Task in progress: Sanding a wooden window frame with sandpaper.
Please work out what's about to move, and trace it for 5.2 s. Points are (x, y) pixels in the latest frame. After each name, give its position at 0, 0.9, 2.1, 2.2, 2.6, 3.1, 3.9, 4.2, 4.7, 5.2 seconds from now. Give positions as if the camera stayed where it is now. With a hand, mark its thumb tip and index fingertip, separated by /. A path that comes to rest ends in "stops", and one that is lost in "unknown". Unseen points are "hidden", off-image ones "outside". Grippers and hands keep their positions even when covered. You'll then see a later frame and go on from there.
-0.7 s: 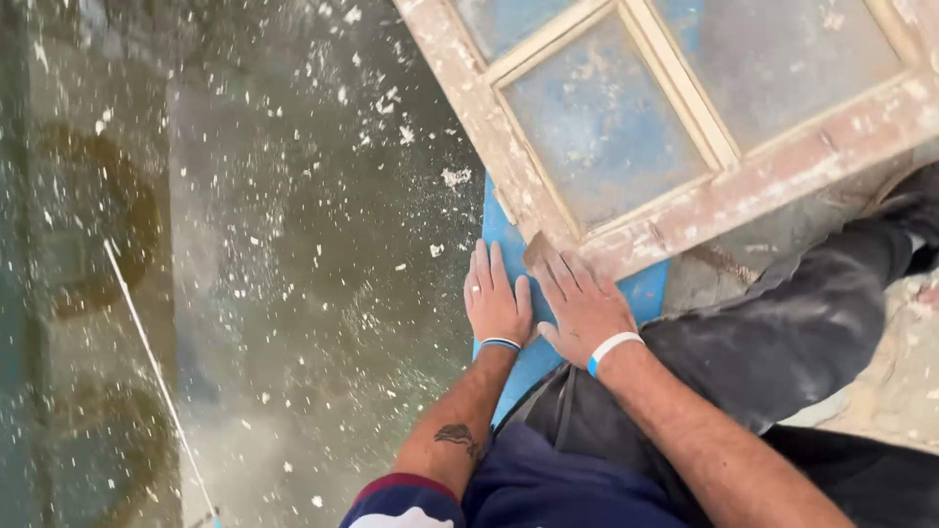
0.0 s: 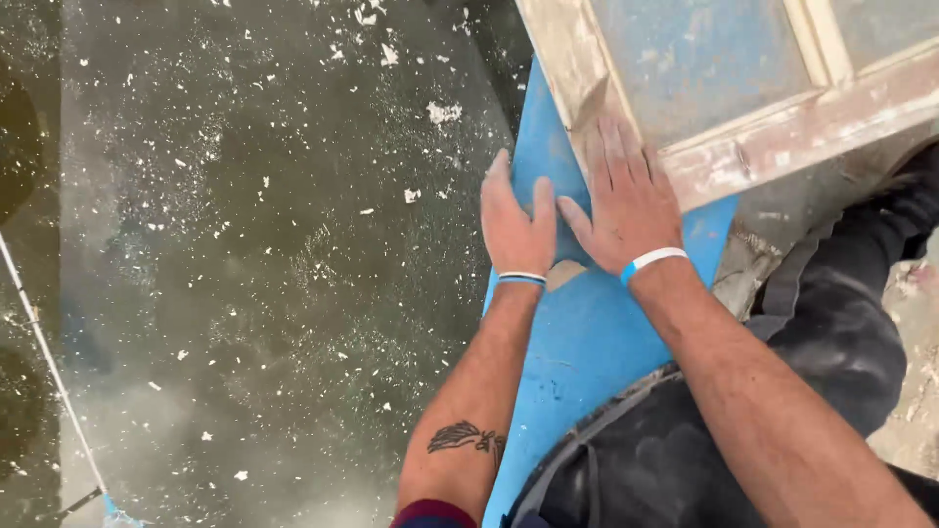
brown strip of 100-grit sandpaper: (600, 123) (523, 49) (579, 146) (577, 146) (577, 144) (588, 140) (586, 150) (580, 153) (600, 135) (606, 134)
left hand: (542, 182)/(504, 154) (510, 187)/(471, 167) (509, 186)/(470, 171) (509, 186)/(470, 170) (509, 181)/(470, 166) (506, 180)/(467, 164) (506, 181)/(467, 166) (507, 181)/(468, 165) stops
right hand: (561, 205)/(593, 129) (517, 135)/(519, 51) (553, 120)/(553, 113) (553, 120)/(550, 116) (547, 117)/(554, 117) (579, 97)/(589, 101) (545, 100)/(559, 101) (574, 101)/(590, 102) (594, 167)/(570, 131) (583, 179)/(580, 154)

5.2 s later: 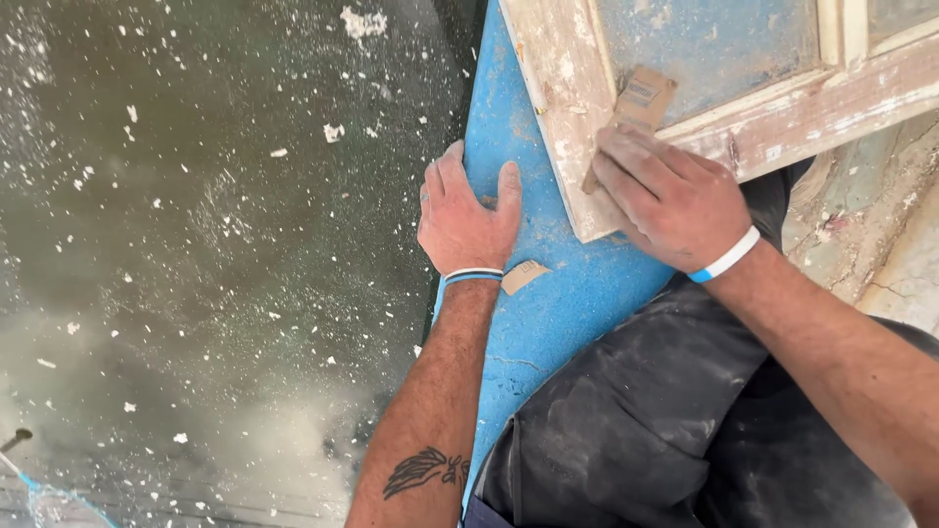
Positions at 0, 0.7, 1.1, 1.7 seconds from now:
brown strip of 100-grit sandpaper: (631, 125) (589, 135) (597, 159) (602, 167)
left hand: (509, 171)/(458, 148) (491, 166)/(442, 149) (504, 170)/(452, 152) (509, 171)/(460, 152)
right hand: (599, 176)/(599, 149) (574, 204)/(562, 145) (601, 135)/(608, 125) (573, 237)/(594, 142)

